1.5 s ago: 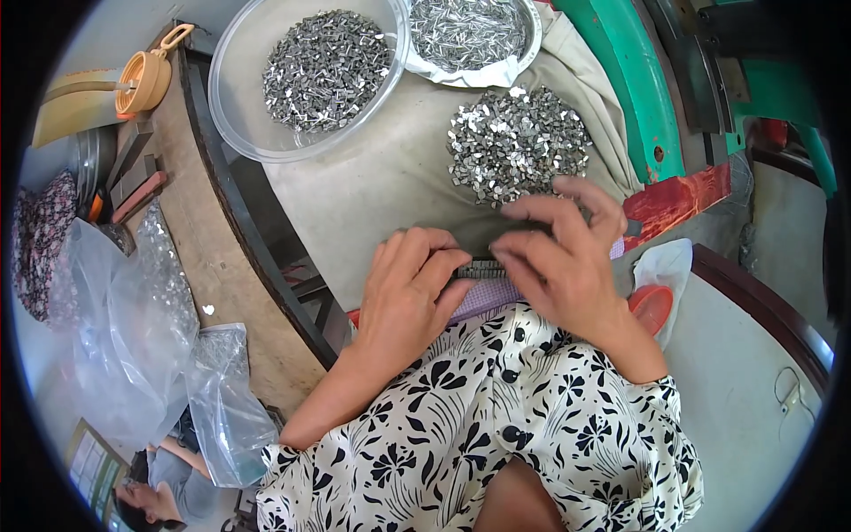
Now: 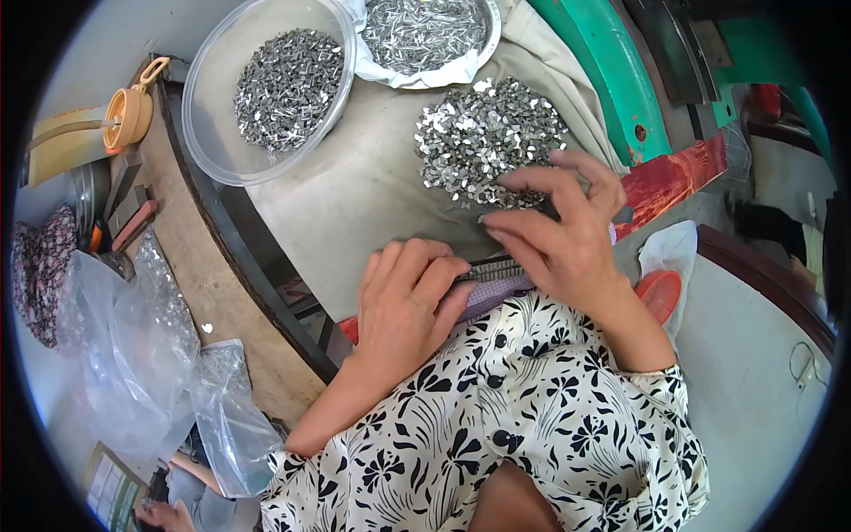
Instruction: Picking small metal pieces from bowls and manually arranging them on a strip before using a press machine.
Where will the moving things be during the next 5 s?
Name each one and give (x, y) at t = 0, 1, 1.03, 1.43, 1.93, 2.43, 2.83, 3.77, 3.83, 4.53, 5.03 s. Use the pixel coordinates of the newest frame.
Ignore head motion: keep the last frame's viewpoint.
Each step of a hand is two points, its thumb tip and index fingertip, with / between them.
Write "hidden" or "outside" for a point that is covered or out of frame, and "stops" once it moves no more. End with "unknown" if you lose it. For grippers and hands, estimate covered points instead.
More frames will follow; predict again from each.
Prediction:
dark slotted metal strip: (495, 269) (478, 273) (477, 274) (473, 275) (487, 270) stops
left hand: (459, 289)/(458, 272) (455, 297)/(449, 269) (455, 298)/(449, 269) (457, 297)/(449, 270) (457, 296)/(451, 269) (463, 291)/(462, 275) (466, 289)/(459, 272) (466, 308)/(472, 294) (463, 308)/(470, 294) (427, 240)/(419, 229) (408, 237)/(413, 218)
right hand: (500, 237)/(496, 224) (506, 286)/(501, 274) (503, 289)/(498, 276) (487, 285)/(483, 276) (503, 228)/(501, 217) (495, 226)/(491, 218) (511, 250)/(510, 240) (490, 226)/(483, 221) (487, 226)/(481, 220) (510, 265)/(509, 257) (500, 284)/(497, 270)

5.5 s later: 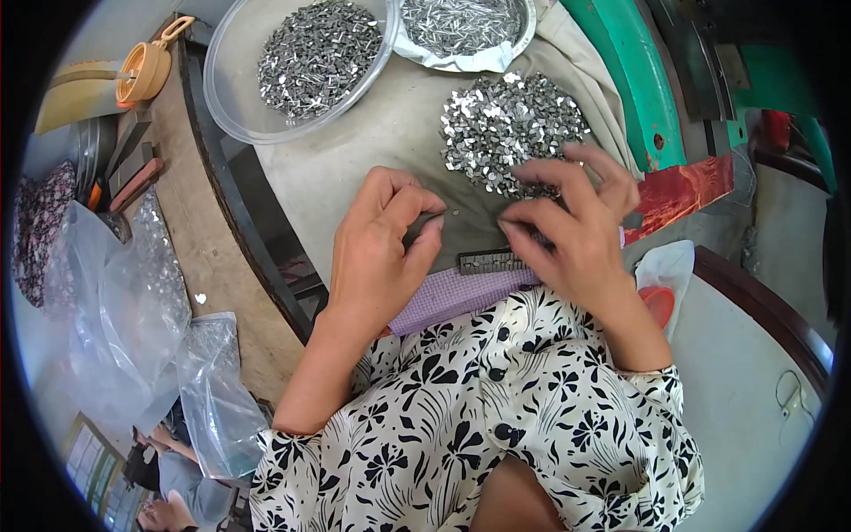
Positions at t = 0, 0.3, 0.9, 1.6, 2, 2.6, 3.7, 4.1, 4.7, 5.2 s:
left hand: (427, 225)/(430, 210) (444, 220)/(440, 205) (471, 282)/(478, 269) (477, 279)/(476, 264) (486, 281)/(485, 257) (486, 285)/(488, 255) (469, 290)/(470, 264) (468, 285)/(471, 269) (450, 231)/(453, 212) (450, 200)/(457, 182)
right hand: (515, 231)/(521, 225) (514, 224)/(510, 214) (515, 273)/(529, 265) (524, 282)/(526, 262) (524, 275)/(527, 266) (524, 274)/(527, 265) (536, 249)/(543, 243) (511, 273)/(512, 259) (502, 209)/(497, 197) (520, 231)/(528, 224)

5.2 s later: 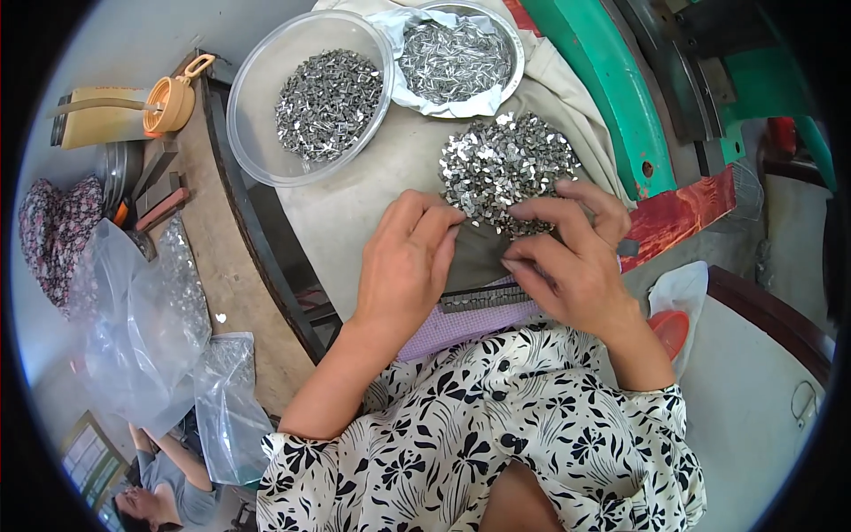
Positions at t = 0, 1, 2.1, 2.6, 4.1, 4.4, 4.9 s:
dark slotted metal strip: (487, 297) (487, 297) (485, 299) (484, 301) (494, 299) (505, 295) (507, 299)
left hand: (450, 236)/(455, 219) (431, 246)/(434, 232) (434, 260)/(443, 247) (446, 257)/(441, 246) (466, 311)/(464, 299) (483, 312)/(485, 301) (491, 317)/(489, 297)
right hand: (517, 264)/(522, 257) (482, 230)/(486, 225) (521, 312)/(526, 301) (505, 315)/(508, 307) (481, 253)/(485, 245) (527, 258)/(533, 248) (530, 309)/(534, 300)

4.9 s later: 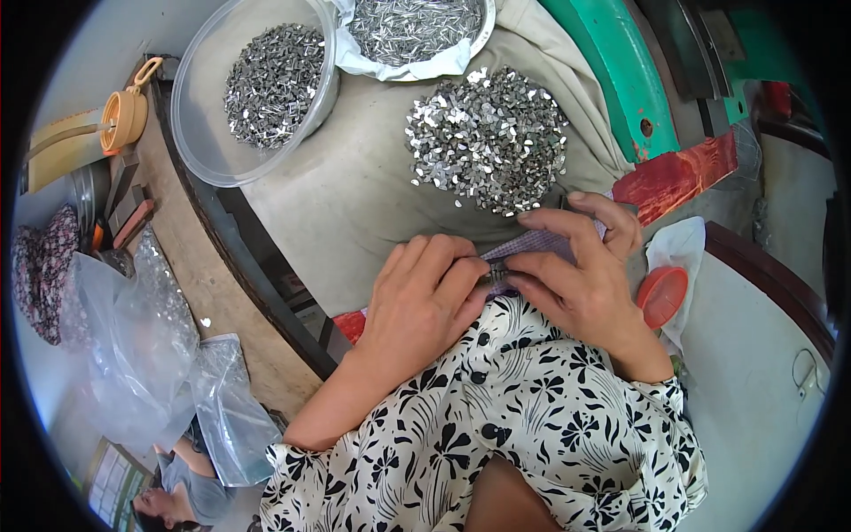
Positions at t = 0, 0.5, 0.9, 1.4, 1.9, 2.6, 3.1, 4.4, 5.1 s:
dark slotted metal strip: (496, 273) (484, 273) (483, 273) (486, 273) (491, 272) (490, 273) (474, 277) (465, 277) (467, 277)
left hand: (480, 293)/(477, 272) (466, 296)/(460, 270) (462, 292)/(457, 277) (462, 293)/(462, 277) (471, 288)/(472, 282) (473, 297)/(470, 273) (450, 299)/(447, 281) (425, 300)/(416, 285) (432, 296)/(426, 284)
right hand: (522, 282)/(526, 272) (517, 262)/(516, 250) (474, 215)/(474, 207) (516, 243)/(524, 234) (517, 286)/(519, 276) (528, 284)/(528, 272) (503, 284)/(501, 282) unknown

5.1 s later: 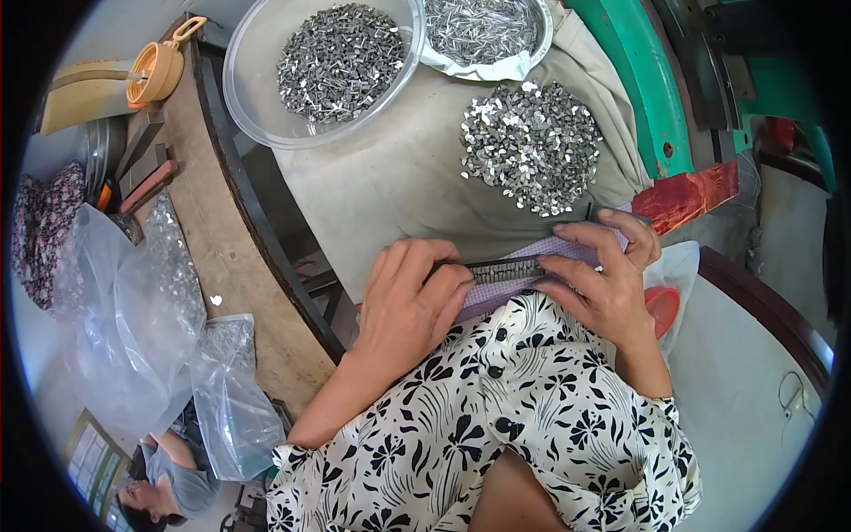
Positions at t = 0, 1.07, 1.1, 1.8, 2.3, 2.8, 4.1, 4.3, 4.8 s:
dark slotted metal strip: (500, 271) (492, 251) (493, 251) (494, 249) (494, 249) hidden (496, 250) stops
left hand: (460, 289)/(457, 276) (442, 278)/(438, 246) (442, 278)/(438, 246) (445, 274)/(439, 246) (442, 270)/(436, 243) unknown
right hand: (543, 291)/(550, 264) (546, 260)/(551, 240) (546, 260)/(551, 240) (579, 201)/(586, 180) (489, 44)/(486, 30) (458, 52)/(451, 41) (549, 273)/(544, 260) (546, 271)/(541, 255) (551, 269)/(544, 252)

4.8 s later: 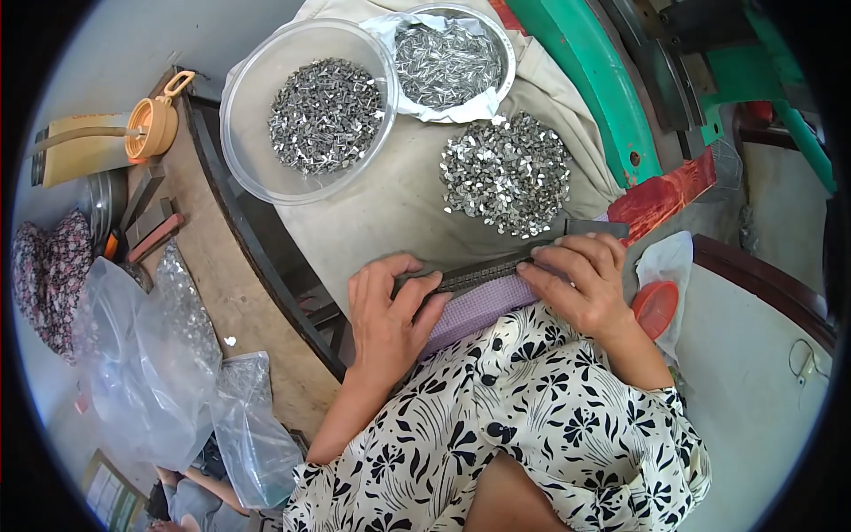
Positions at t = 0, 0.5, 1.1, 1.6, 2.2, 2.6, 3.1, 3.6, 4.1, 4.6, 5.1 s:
small bunch of metal pins: hidden hidden hidden hidden hidden (424, 86) (441, 39) (451, 26) (454, 40) (458, 22) (443, 57)
left hand: (439, 299)/(433, 279) (439, 298)/(434, 277) (439, 298)/(435, 275) (443, 300)/(441, 274) (445, 305)/(439, 279) (435, 255)/(434, 235) (417, 61)/(404, 30) (440, 41)/(434, 35) (443, 53)/(426, 53) (452, 35)/(447, 34) (436, 105)/(428, 69)
right hand: (538, 284)/(528, 270) (544, 281)/(533, 266) (542, 253)/(543, 239) (474, 95)/(471, 84) (438, 93)/(439, 84) (438, 97)/(433, 86) (441, 40)/(434, 45) (457, 22)/(441, 33) (465, 38)/(446, 58) (469, 20)/(445, 30) (450, 54)/(453, 51)

